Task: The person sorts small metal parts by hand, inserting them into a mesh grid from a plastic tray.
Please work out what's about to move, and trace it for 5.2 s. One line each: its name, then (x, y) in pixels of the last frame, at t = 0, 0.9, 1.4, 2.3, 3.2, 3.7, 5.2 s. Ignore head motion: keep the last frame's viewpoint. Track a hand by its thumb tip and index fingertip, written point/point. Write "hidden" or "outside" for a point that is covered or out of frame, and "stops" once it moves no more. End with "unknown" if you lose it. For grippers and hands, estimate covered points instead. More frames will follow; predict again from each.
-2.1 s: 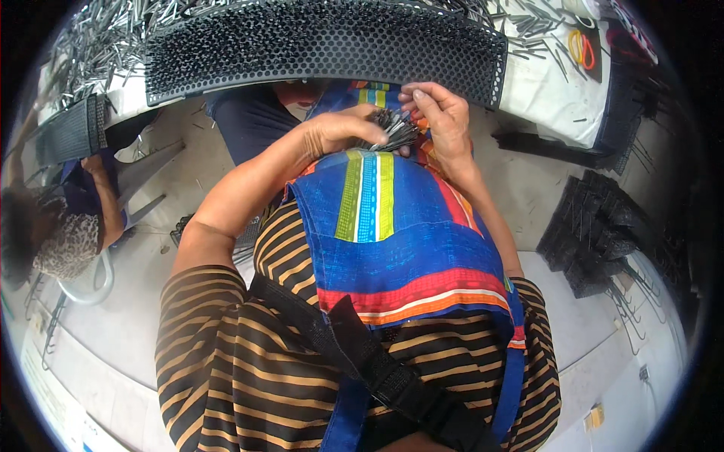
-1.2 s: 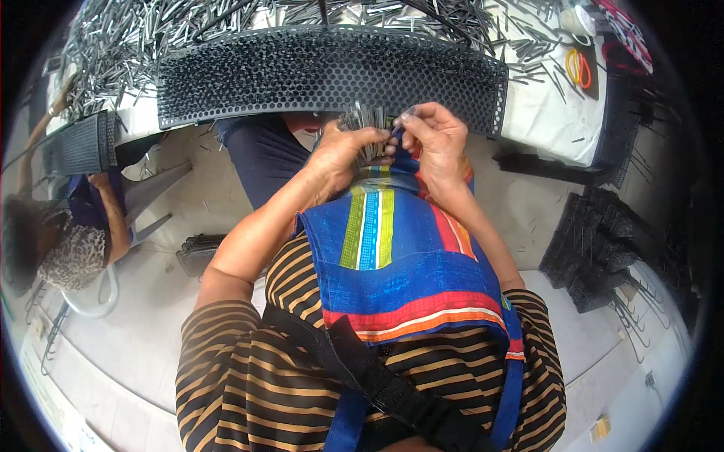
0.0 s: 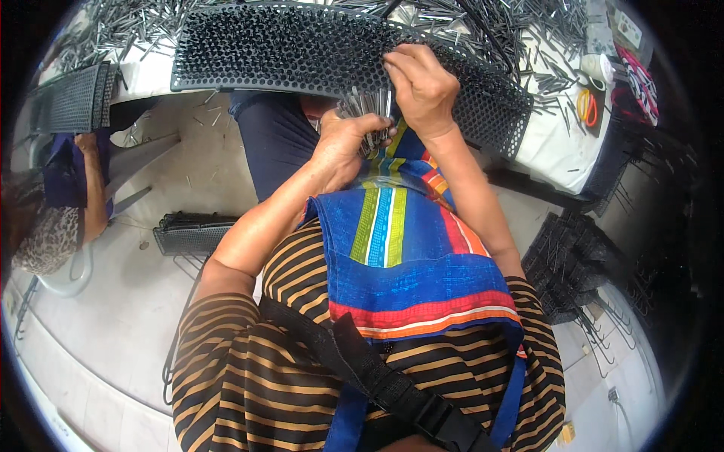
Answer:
bundle of thin metal pins: (368, 112) (401, 111) (400, 111) (405, 111) (392, 110) stops
left hand: (389, 122)/(386, 108) (420, 123)/(417, 114) (421, 121)/(418, 117) (428, 121)/(427, 114) (417, 119)/(414, 114) (406, 119)/(404, 111) (408, 121)/(407, 115)
right hand: (394, 63)/(393, 57) (448, 66)/(453, 64) (449, 64)/(452, 60) (435, 98)/(436, 90) (422, 98)/(421, 91) (416, 58)/(420, 55) (421, 60)/(428, 60)

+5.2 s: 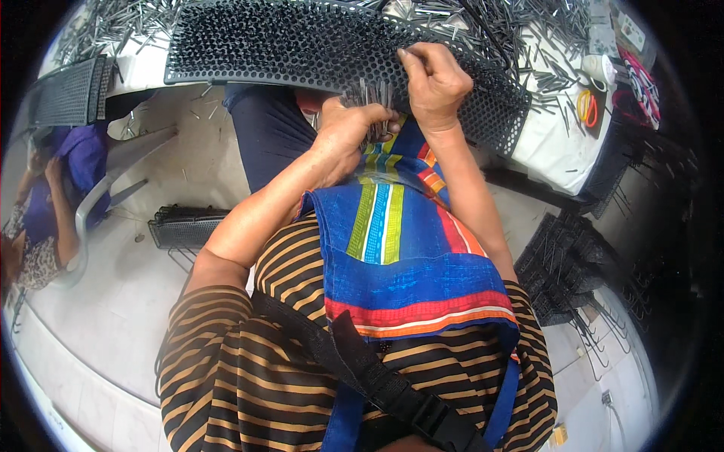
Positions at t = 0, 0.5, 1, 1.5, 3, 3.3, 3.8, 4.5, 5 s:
bundle of thin metal pins: (370, 103) (369, 103) (372, 104) (373, 107) (380, 104) (381, 106) (385, 108) (388, 110) (384, 116)
thin metal pin: hidden hidden hidden hidden (403, 89) (406, 92) (419, 98) hidden hidden
left hand: (391, 112)/(391, 106) (394, 112)/(394, 105) (393, 112)/(393, 104) (399, 116)/(400, 108) (402, 112)/(401, 107) (401, 115)/(403, 108) (408, 116)/(407, 110) (409, 122)/(414, 116) (404, 127)/(406, 120)
right hand: (405, 52)/(412, 52) (409, 84)/(412, 79) (405, 66)/(407, 61) (397, 101)/(398, 90) (438, 62)/(443, 60) (434, 67)/(436, 63) (425, 84)/(428, 75) (410, 106)/(414, 89) (413, 117)/(419, 103)

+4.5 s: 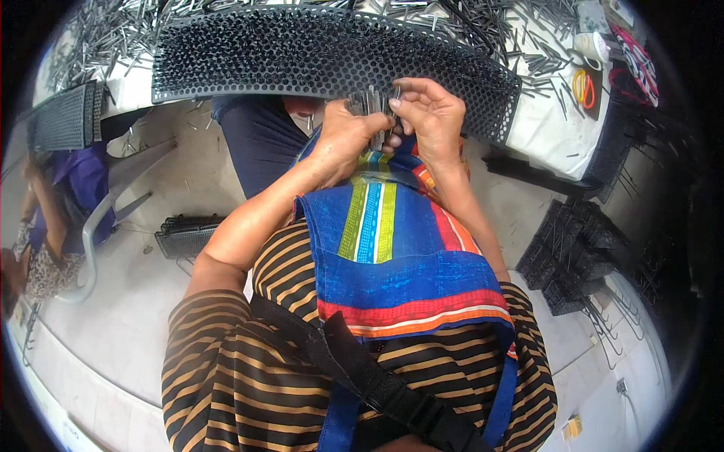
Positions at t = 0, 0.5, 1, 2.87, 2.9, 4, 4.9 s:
bundle of thin metal pins: (370, 108) (367, 115) (365, 113) (335, 107) (336, 107) (338, 107) (350, 108)
left hand: (392, 118)/(397, 112) (389, 124)/(390, 117) (390, 125)/(388, 117) (356, 107)/(357, 100) (356, 107)/(357, 100) (362, 107)/(365, 100) (372, 111)/(377, 104)
right hand: (392, 102)/(395, 85) (396, 113)/(402, 98) (431, 61)/(440, 60) (359, 89)/(359, 84) (365, 80)/(366, 77) (376, 59)/(374, 52) (371, 99)/(370, 91)

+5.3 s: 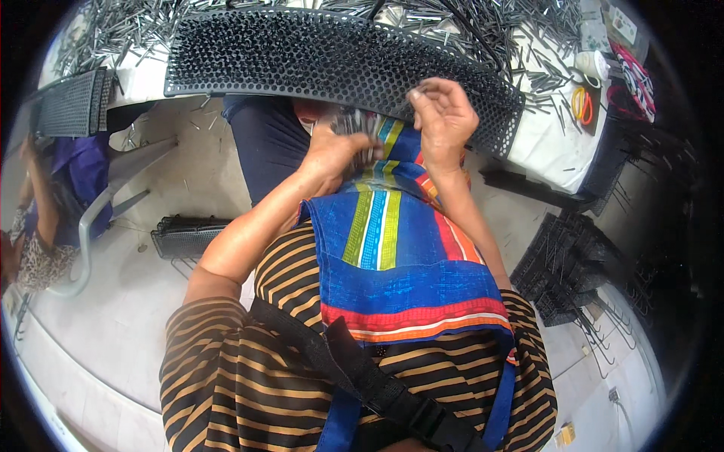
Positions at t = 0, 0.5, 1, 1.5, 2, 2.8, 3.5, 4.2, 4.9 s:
bundle of thin metal pins: (356, 129) (353, 130) (364, 117) (362, 111) (368, 110) (370, 113) (376, 117) (377, 115) (349, 117)
left hand: (373, 140)/(376, 131) (374, 144)/(375, 139) (384, 125)/(384, 116) (385, 119)/(386, 111) (389, 116)/(392, 111) (392, 120)/(394, 115) (399, 121)/(400, 116) (394, 122)/(396, 117) (372, 119)/(374, 114)
right hand: (411, 91)/(418, 87) (405, 69)/(406, 63) (403, 77)/(398, 68) (410, 84)/(413, 76) (408, 85)/(407, 76) (428, 73)/(432, 71) (408, 104)/(411, 95) (436, 76)/(442, 74) (400, 82)/(400, 77)

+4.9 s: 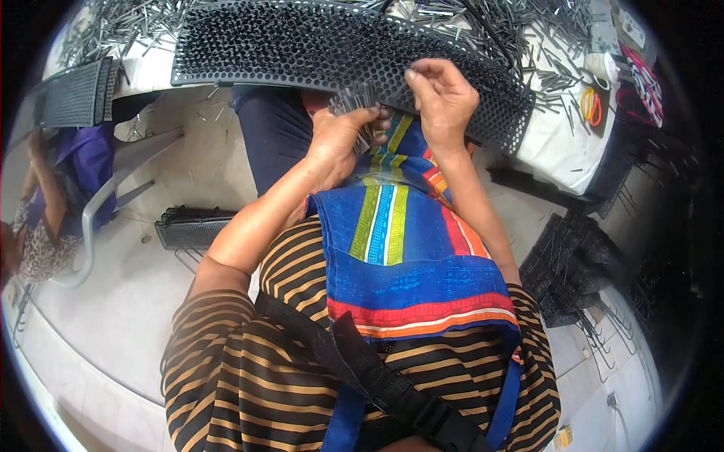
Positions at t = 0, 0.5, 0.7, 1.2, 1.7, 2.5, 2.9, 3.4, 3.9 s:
left hand: (378, 111)/(381, 106) (374, 111)/(377, 104) (376, 110)/(378, 100) (377, 110)/(378, 102) (376, 110)/(378, 103) (382, 110)/(385, 102) (383, 110)/(384, 103) (393, 113)/(394, 104) (394, 112)/(393, 107)
right hand: (407, 75)/(408, 70) (374, 65)/(374, 61) (383, 83)/(385, 74) (385, 65)/(388, 60) (407, 66)/(412, 62) (399, 73)/(398, 67) (416, 70)/(420, 66) (397, 95)/(398, 84) (415, 61)/(419, 57)

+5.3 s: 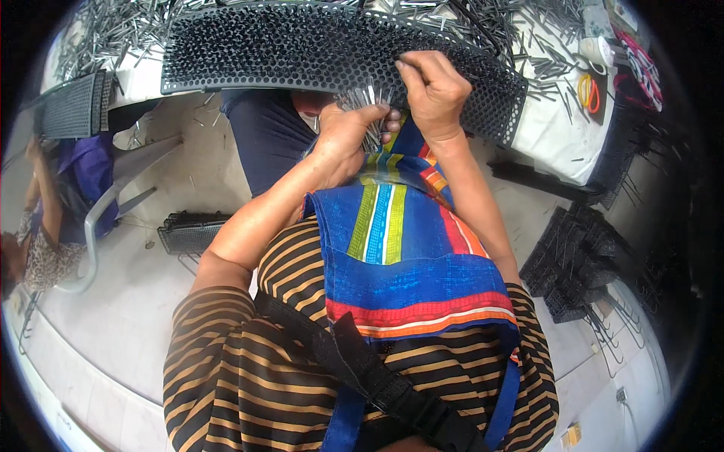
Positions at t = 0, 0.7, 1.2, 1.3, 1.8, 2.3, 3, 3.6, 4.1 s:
bundle of thin metal pins: (363, 108) (366, 106) (361, 106) (361, 109) (355, 112) (326, 111) (336, 109) (337, 110) (344, 110)
left hand: (386, 110)/(388, 104) (388, 109)/(391, 102) (384, 108)/(387, 101) (383, 109)/(385, 103) (381, 107)/(384, 104) (351, 105)/(353, 100) (357, 104)/(360, 100) (360, 103)/(365, 99) (366, 104)/(370, 98)
right hand: (406, 61)/(408, 55) (400, 67)/(402, 63) (406, 79)/(410, 74) (422, 66)/(429, 64) (401, 87)/(407, 74) (370, 61)/(372, 56) (364, 62)/(364, 57) (384, 63)/(389, 56) (373, 81)/(372, 74)

